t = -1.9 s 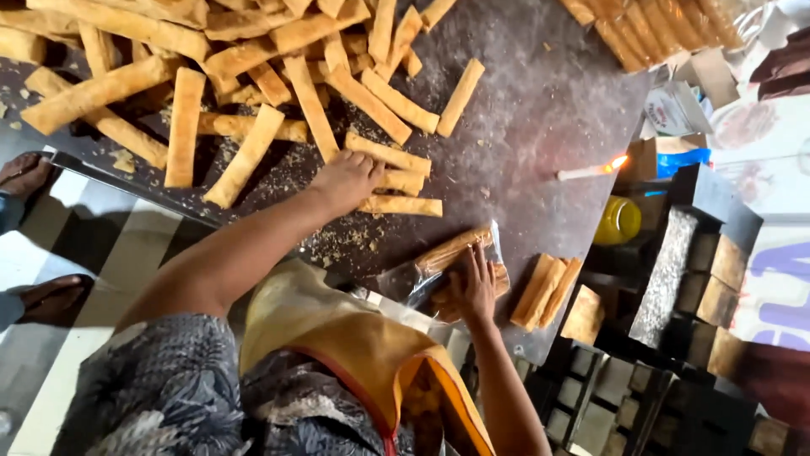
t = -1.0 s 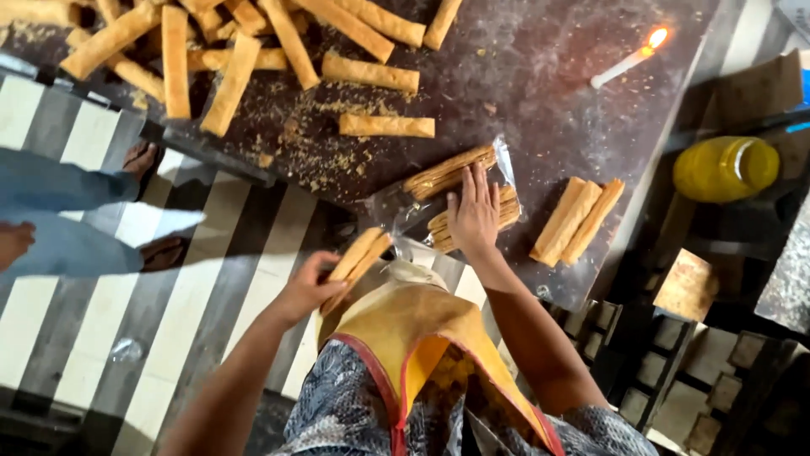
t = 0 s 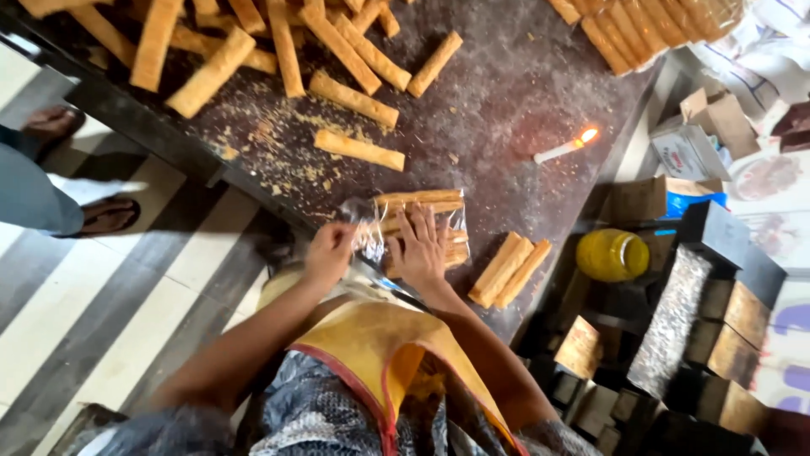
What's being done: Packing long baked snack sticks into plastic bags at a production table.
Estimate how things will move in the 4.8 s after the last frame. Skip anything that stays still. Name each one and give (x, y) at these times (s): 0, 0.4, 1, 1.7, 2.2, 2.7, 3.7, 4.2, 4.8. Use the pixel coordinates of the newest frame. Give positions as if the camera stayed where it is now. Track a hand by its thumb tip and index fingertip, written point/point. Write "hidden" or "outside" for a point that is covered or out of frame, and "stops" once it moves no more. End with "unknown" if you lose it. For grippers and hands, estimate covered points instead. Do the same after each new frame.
clear plastic bag of snack sticks: (418, 231) (429, 229) (430, 230) (505, 75) (515, 61) stops
clear plastic bag: hidden hidden hidden hidden hidden outside (417, 207) (392, 176) (391, 183)
left hand: (352, 233)/(348, 231) (398, 235)/(385, 218) (398, 199)/(390, 197) (463, 91)/(464, 96) (236, 108)/(244, 110) (245, 94)/(258, 99) (402, 166)/(405, 157) (360, 170)/(356, 169) (389, 227)/(387, 191)
right hand: (392, 238)/(401, 209) (394, 254)/(403, 204) (465, 245)/(470, 233) (460, 86)/(460, 79) outside outside (437, 230)/(442, 228) (431, 202)/(436, 192) (387, 206)/(381, 191)

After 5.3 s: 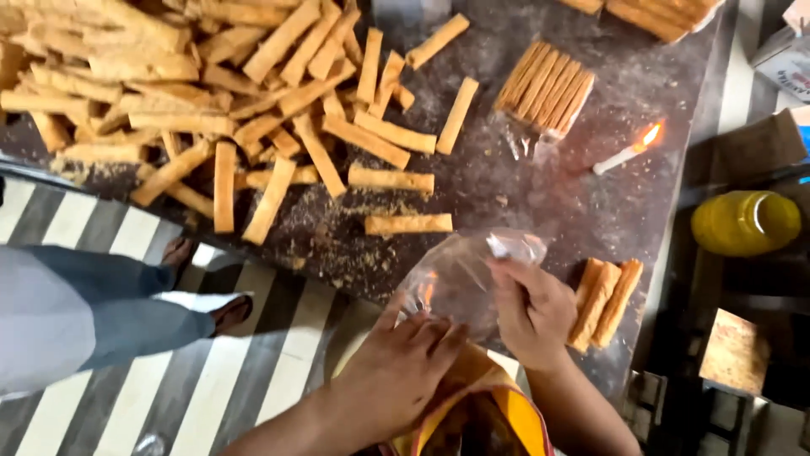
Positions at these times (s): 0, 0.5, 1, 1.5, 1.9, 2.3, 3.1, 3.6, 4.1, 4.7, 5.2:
clear plastic bag: (466, 281) (471, 234) (503, 251) stops
heap of baked snack sticks: (177, 70) (177, 70) (177, 70) (156, 20) (180, 41) (203, 63) (264, 115) (244, 111) (236, 90) stops
left hand: (451, 380)/(463, 321) (340, 236)/(337, 215) (218, 32)/outside (231, 23)/outside (256, 72)/(226, 23) (276, 108)/(281, 71) (241, 226)/(194, 195) (248, 217)/(208, 187) (233, 231)/(220, 210) (224, 124)/(199, 91) (256, 115)/(255, 100)
right hand: (498, 265)/(494, 259) (467, 265)/(469, 254) outside outside (318, 8)/outside (359, 71)/(373, 46) (387, 192)/(406, 172) (389, 172)/(408, 162) (369, 144)/(392, 129) (298, 102)/(297, 77) (313, 43)/(315, 31)

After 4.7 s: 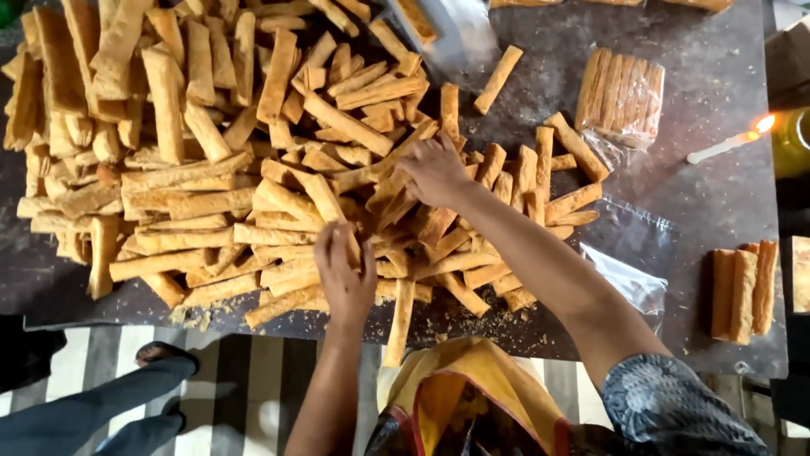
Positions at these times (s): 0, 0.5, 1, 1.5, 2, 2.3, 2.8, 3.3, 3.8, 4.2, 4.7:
clear plastic bag: (626, 260) (626, 260) (626, 260) (626, 260) (626, 260) (626, 260) (626, 260) (621, 298) (633, 297) (647, 303) (620, 293)
small bunch of snack sticks: hidden hidden hidden (433, 139) (497, 236) (543, 274) (625, 333) (587, 358) (638, 296) (663, 290) (620, 273)
left hand: (366, 243)/(342, 222) (393, 224)/(390, 210) (386, 138)/(375, 117) (429, 140)/(426, 101) (473, 285)/(482, 242) (540, 321)/(539, 294) (625, 390)/(605, 347) (593, 393)/(572, 356) (646, 321)/(644, 297) (669, 326)/(651, 292) (605, 352)/(593, 329)
right hand: (407, 191)/(396, 165) (406, 129)/(402, 115) (416, 127)/(384, 98) (444, 144)/(439, 106) (531, 271)/(525, 247) (558, 303)/(549, 278) (626, 359)/(621, 327) (656, 350)/(670, 330) (653, 383)/(647, 373) (659, 375)/(655, 364) (637, 314)/(649, 280)

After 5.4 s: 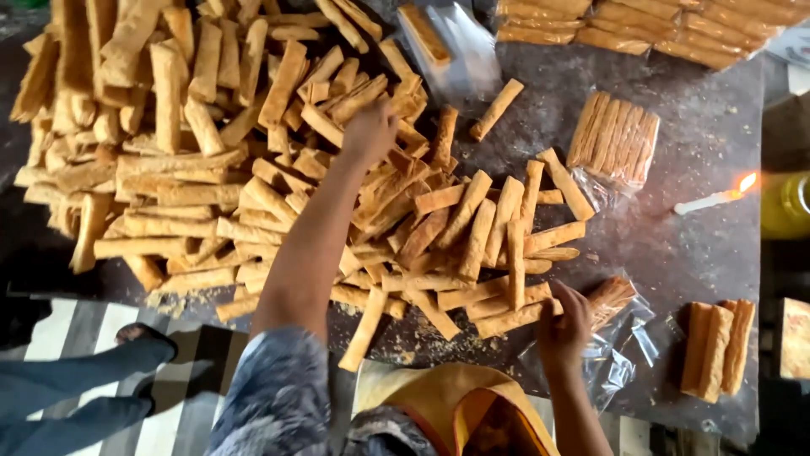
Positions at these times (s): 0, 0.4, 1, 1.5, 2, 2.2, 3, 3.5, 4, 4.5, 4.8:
small bunch of snack sticks: hidden hidden (390, 172) (481, 285) (536, 371) (505, 387) (624, 343) (639, 367) (632, 360) stops
left hand: (395, 119)/(390, 109) (389, 107)/(392, 79) (360, 221)/(356, 204) (479, 330)/(464, 293) (549, 426)/(524, 384) (515, 435)/(493, 395) (615, 375)/(615, 346) (545, 418)/(547, 396) (398, 178)/(387, 162) (389, 167)/(382, 168) (400, 136)/(394, 120)
right hand: (549, 298)/(559, 285) (425, 194)/(432, 171) (421, 201)/(438, 179) (494, 329)/(495, 299) (538, 410)/(539, 378) (574, 422)/(587, 394) (607, 416)/(605, 403) (585, 363)/(604, 334) (582, 329)/(605, 313) (440, 149)/(443, 119) (466, 135)/(462, 124)

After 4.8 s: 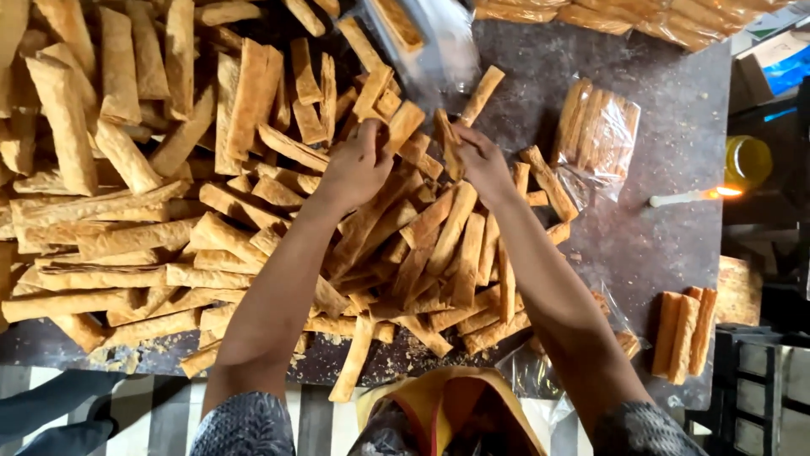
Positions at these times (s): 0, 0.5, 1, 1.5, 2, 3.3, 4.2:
clear plastic bag: (589, 352) (589, 352) (589, 352) (589, 352) (585, 354) (617, 314) (610, 142)
small bunch of snack sticks: (582, 318) (582, 318) (582, 318) (582, 318) (582, 318) (588, 289) hidden
small bunch of snack sticks: (625, 343) (625, 343) (625, 343) (625, 343) (601, 367) (625, 326) hidden
small bunch of snack sticks: (420, 137) (563, 271) (609, 392) (552, 437) (534, 406) (613, 312) hidden
left hand: (389, 158)/(379, 137) (539, 308)/(564, 254) (589, 424)/(590, 379) outside/(519, 426) (520, 437)/(507, 405) (571, 316)/(565, 317) (556, 336)/(557, 326)
right hand: (461, 150)/(453, 134) (577, 291)/(565, 277) (598, 407)/(600, 376) outside/(550, 436) (604, 381)/(618, 356) (651, 417)/(669, 401) (543, 194)/(539, 176)

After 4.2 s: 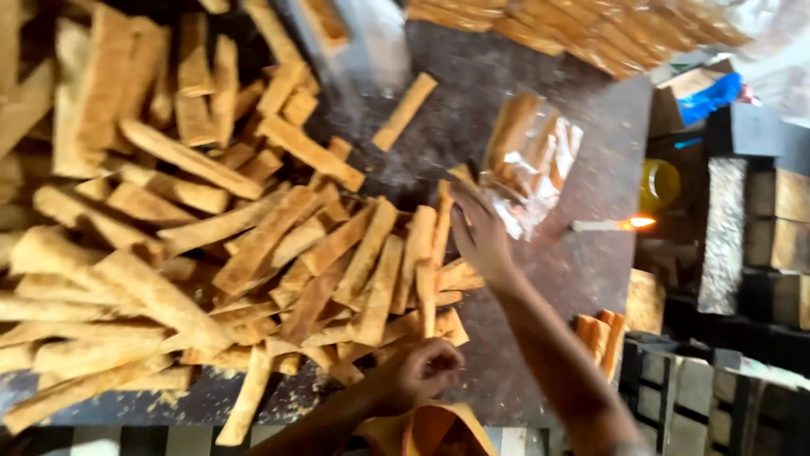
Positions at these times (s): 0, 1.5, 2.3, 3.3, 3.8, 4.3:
clear plastic bag: hidden (484, 406) outside (526, 355) (521, 342) (521, 342)
small bunch of snack sticks: hidden hidden hidden (265, 245) (155, 388) (117, 405)
left hand: (455, 371)/(457, 359) outside outside (250, 283)/(232, 251) (142, 447)/(99, 421) outside
right hand: (454, 213)/(451, 193) outside outside (512, 413)/(523, 404) (320, 303)/(309, 240) (233, 206)/(232, 170)

